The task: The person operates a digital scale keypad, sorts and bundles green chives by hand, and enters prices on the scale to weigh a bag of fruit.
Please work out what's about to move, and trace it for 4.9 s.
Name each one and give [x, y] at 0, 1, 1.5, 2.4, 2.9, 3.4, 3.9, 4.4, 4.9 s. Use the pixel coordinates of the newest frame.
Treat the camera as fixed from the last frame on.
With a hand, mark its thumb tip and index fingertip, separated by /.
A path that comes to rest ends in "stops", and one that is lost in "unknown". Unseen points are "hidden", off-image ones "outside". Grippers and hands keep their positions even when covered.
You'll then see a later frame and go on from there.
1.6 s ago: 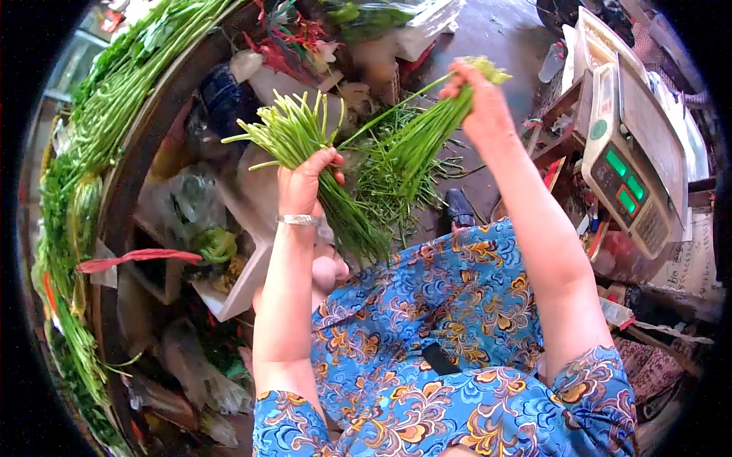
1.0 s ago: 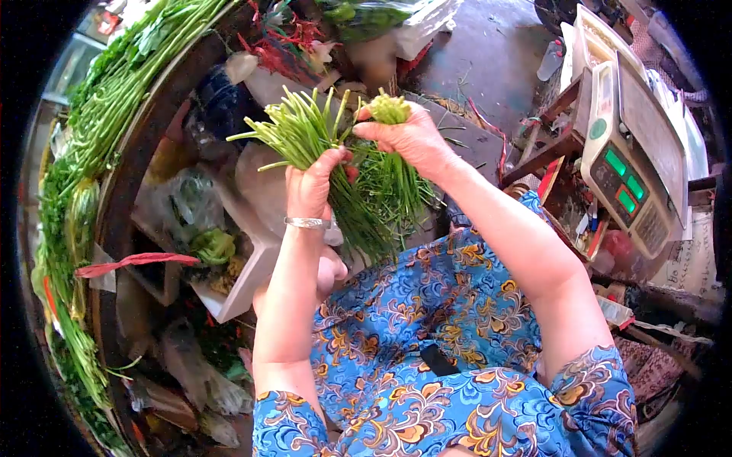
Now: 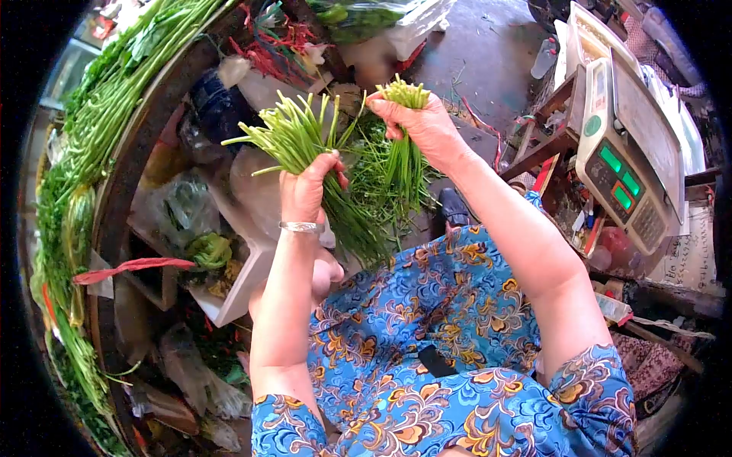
bunch of green chives: [315, 167] [262, 170] [326, 159] [328, 157] [329, 165] [276, 186] [316, 175] [315, 176] [328, 172]
bunch of green chives: [406, 137] [437, 118] [389, 142] [398, 137] [422, 127] [460, 110] [390, 156] [432, 127] [408, 137]
left hand: [333, 153]/[332, 155] [281, 149]/[278, 146] [350, 147]/[350, 141] [357, 147]/[355, 142] [356, 159]/[352, 154] [291, 160]/[282, 158] [330, 146]/[324, 146] [333, 159]/[326, 157] [347, 167]/[348, 151]
right hand: [374, 104]/[376, 108] [409, 89]/[410, 87] [357, 133]/[362, 133] [369, 129]/[375, 128] [397, 99]/[400, 100] [448, 73]/[445, 77] [354, 147]/[350, 136] [419, 84]/[414, 82] [378, 115]/[376, 105]

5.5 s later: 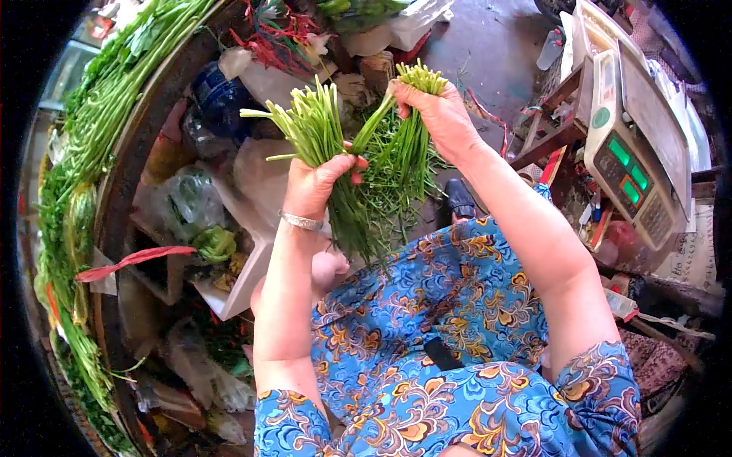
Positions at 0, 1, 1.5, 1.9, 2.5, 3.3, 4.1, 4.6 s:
bunch of green chives: [328, 166] [302, 167] [306, 165] [325, 166] [328, 162] [288, 151] [337, 139] [334, 142]
bunch of green chives: [414, 126] [440, 108] [455, 101] [444, 103] [415, 133] [458, 98] [411, 130] [426, 119]
left hand: [352, 156]/[350, 146] [319, 149]/[315, 147] [329, 157]/[327, 151] [345, 165]/[350, 147] [357, 154]/[356, 147] [316, 147]/[313, 137] [369, 141]/[366, 133] [363, 141]/[364, 127]
right hand: [390, 88]/[393, 96] [425, 71]/[424, 68] [462, 50]/[463, 53] [426, 67]/[428, 67] [388, 99]/[393, 102] [480, 47]/[466, 49] [391, 101]/[382, 102] [414, 78]/[397, 86]

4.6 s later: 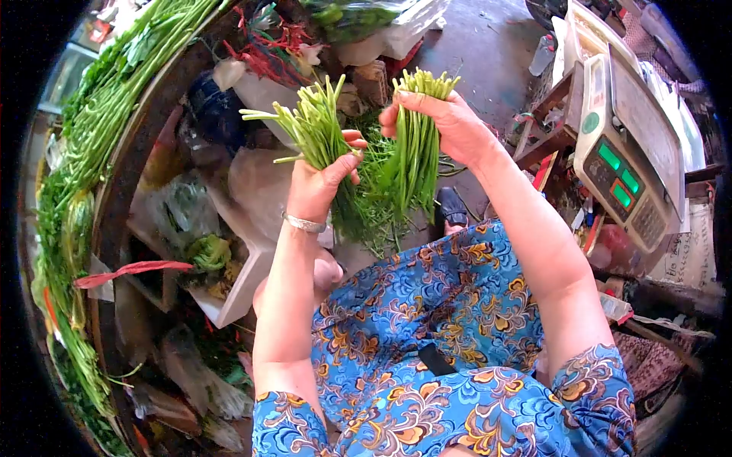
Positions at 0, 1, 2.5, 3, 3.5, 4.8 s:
bunch of green chives: [328, 154] [302, 176] [244, 188] [292, 152] [340, 146] [408, 183]
bunch of green chives: [417, 131] [458, 117] [480, 109] [453, 108] [436, 121] [434, 114]
left hand: [357, 153]/[358, 139] [324, 161]/[319, 155] [262, 161]/[258, 157] [318, 146]/[321, 137] [376, 140]/[374, 131] [433, 215]/[438, 177]
right hand: [406, 91]/[389, 100] [465, 63]/[465, 67] [494, 58]/[494, 64] [448, 70]/[444, 63] [419, 87]/[415, 84] [413, 97]/[410, 106]

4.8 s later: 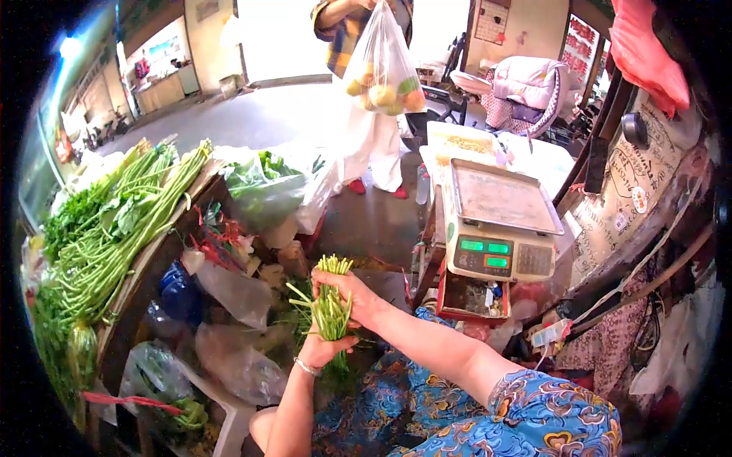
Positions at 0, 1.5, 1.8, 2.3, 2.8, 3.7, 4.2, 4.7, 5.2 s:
bunch of green chives: [332, 326] [258, 362] [260, 369] [272, 375] [272, 374] [272, 376] [278, 365] [298, 363] [324, 359]
bunch of green chives: [332, 280] hidden hidden hidden hidden hidden hidden [308, 350] [328, 328]
left hand: [354, 340]/[349, 316] [246, 330]/[242, 331] [241, 343]/[239, 343] [237, 347]/[239, 350] [239, 346]/[239, 348] [245, 347]/[243, 346] [270, 343]/[266, 341] [284, 347]/[285, 342] [315, 351]/[318, 338]
right hand: [318, 274]/[318, 279] [535, 272]/[538, 255] [533, 277]/[538, 259] [532, 288]/[537, 273] [526, 283]/[532, 266] [528, 273]/[536, 254] [498, 274]/[500, 259] [304, 311]/[299, 279] [305, 305]/[290, 312]

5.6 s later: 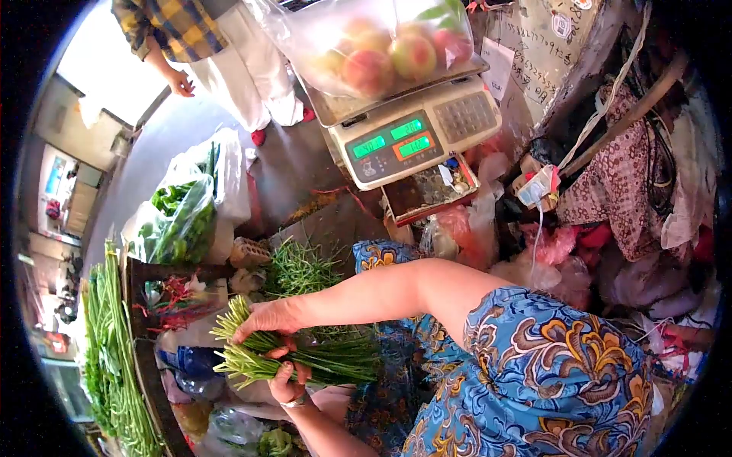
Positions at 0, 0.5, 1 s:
bunch of green chives: [295, 368] [294, 368] [273, 373]
bunch of green chives: [274, 338] [273, 339] [253, 323]
right hand: [239, 345]/[247, 355] [239, 350]/[247, 356] [222, 310]/[224, 322]

